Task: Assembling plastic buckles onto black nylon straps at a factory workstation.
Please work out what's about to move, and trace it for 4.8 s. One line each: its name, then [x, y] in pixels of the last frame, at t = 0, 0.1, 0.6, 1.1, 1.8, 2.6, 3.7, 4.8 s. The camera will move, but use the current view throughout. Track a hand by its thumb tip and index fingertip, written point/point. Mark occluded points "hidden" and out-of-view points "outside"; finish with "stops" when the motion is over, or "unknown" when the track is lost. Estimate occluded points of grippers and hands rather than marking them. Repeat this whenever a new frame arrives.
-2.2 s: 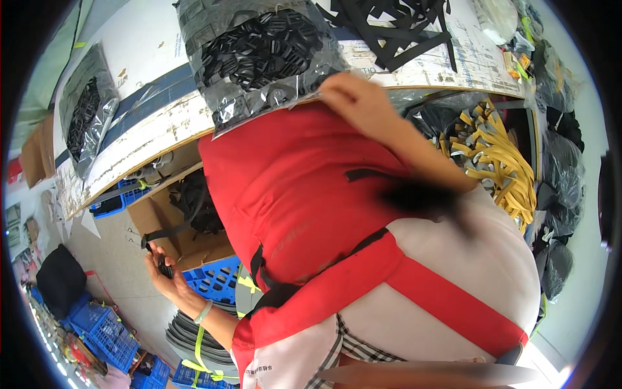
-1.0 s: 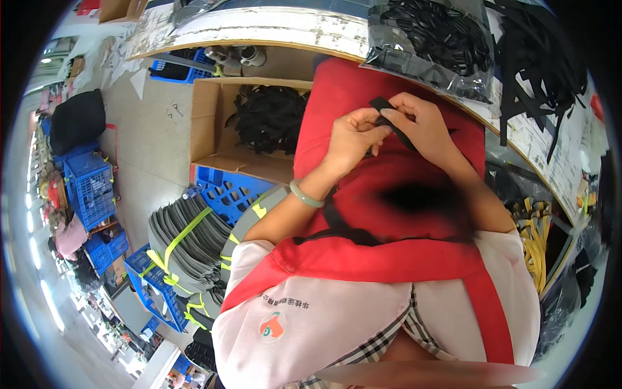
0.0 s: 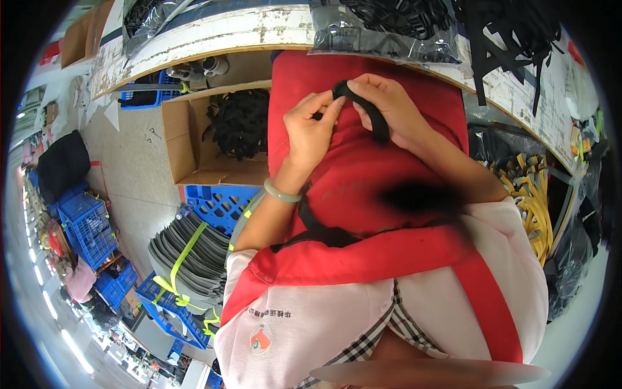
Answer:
black nylon strap: [369, 109] [368, 108] [364, 109] [357, 104] [346, 105] hidden hidden hidden
black nylon strap: hidden hidden hidden hidden hidden [477, 77] [354, 88] [344, 90]
black plastic buckle: hidden hidden [314, 127] [331, 113] [243, 144] [180, 174] [340, 103] [343, 103]
black plastic buckle: hidden hidden [303, 137] [327, 127] hidden hidden hidden hidden
left hand: [341, 102]/[339, 94] [341, 103]/[339, 95] [309, 88]/[331, 90] [330, 93]/[344, 96] [337, 98]/[341, 92] [174, 156]/[170, 146] [342, 112]/[347, 99] [342, 109]/[340, 101]
right hand: [354, 84]/[349, 94] [353, 81]/[346, 90] [352, 89]/[345, 89] [354, 102]/[352, 95] [350, 108]/[362, 119] [475, 94]/[483, 75] [351, 102]/[349, 109] [359, 91]/[351, 98]

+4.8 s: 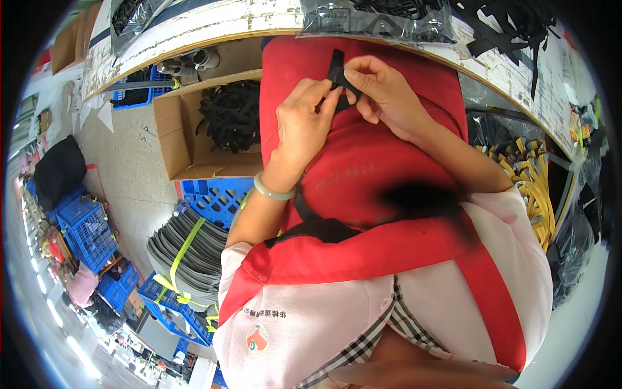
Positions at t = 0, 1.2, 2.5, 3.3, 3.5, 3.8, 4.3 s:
black nylon strap: [337, 74] [347, 96] hidden hidden hidden hidden hidden
black nylon strap: hidden hidden [375, 49] [358, 97] [361, 103] [363, 103] [366, 101]
left hand: [335, 92]/[332, 84] [337, 89]/[340, 79] [320, 84]/[325, 78] [324, 86]/[322, 78] [326, 85]/[320, 75] [326, 83]/[326, 72] [329, 81]/[332, 71]
right hand: [352, 72]/[343, 79] [360, 67]/[358, 83] [401, 64]/[392, 59] [344, 81]/[346, 91] [346, 84]/[348, 96] [339, 78]/[341, 91] [341, 72]/[342, 86]

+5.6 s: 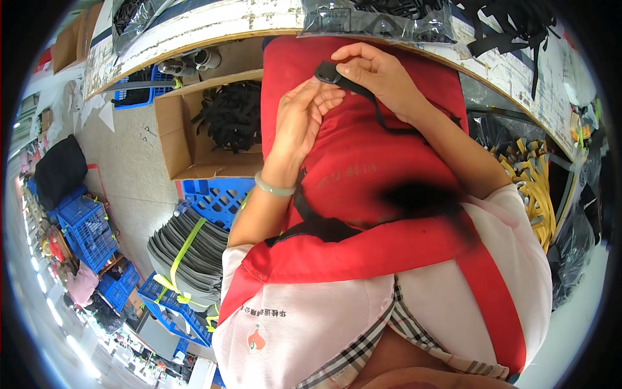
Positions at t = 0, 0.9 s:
black nylon strap: [372, 99] [343, 88]
right hand: [342, 69]/[334, 63] [343, 77]/[345, 71]

